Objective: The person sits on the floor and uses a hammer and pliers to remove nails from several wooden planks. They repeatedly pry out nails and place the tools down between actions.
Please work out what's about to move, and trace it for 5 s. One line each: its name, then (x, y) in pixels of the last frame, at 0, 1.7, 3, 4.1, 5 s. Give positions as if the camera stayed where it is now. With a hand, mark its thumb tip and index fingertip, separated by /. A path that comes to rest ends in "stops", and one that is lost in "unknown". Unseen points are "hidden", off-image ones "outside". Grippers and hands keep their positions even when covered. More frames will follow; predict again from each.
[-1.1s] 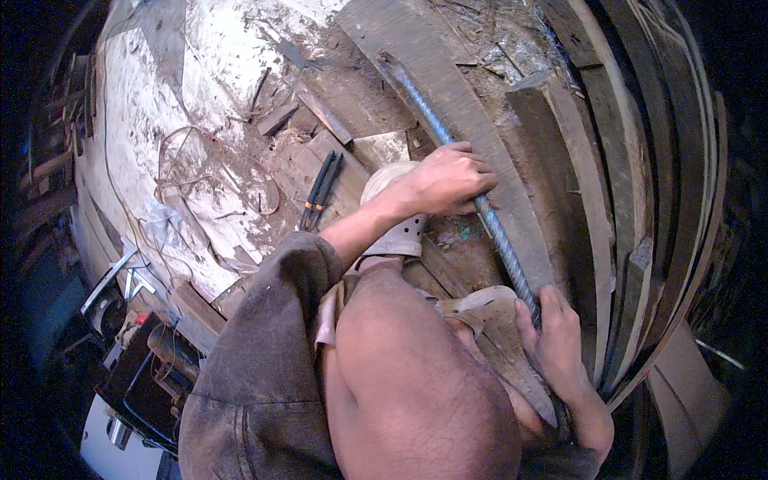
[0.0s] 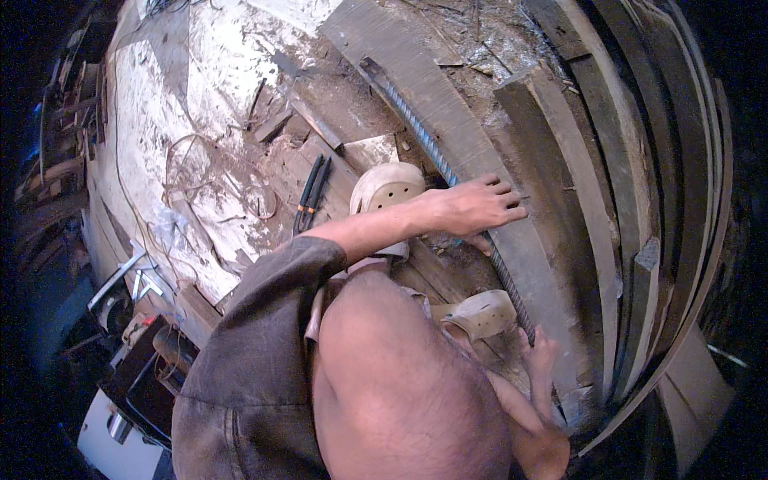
left hand: (486, 251)/(520, 212) (501, 265)/(481, 232) (492, 266)/(471, 236) (505, 258)/(522, 216) (509, 236)/(533, 188)
right hand: (519, 332)/(535, 333) (533, 311)/(545, 315) (514, 304)/(526, 309) (546, 306)/(577, 295) (522, 300)/(555, 286)

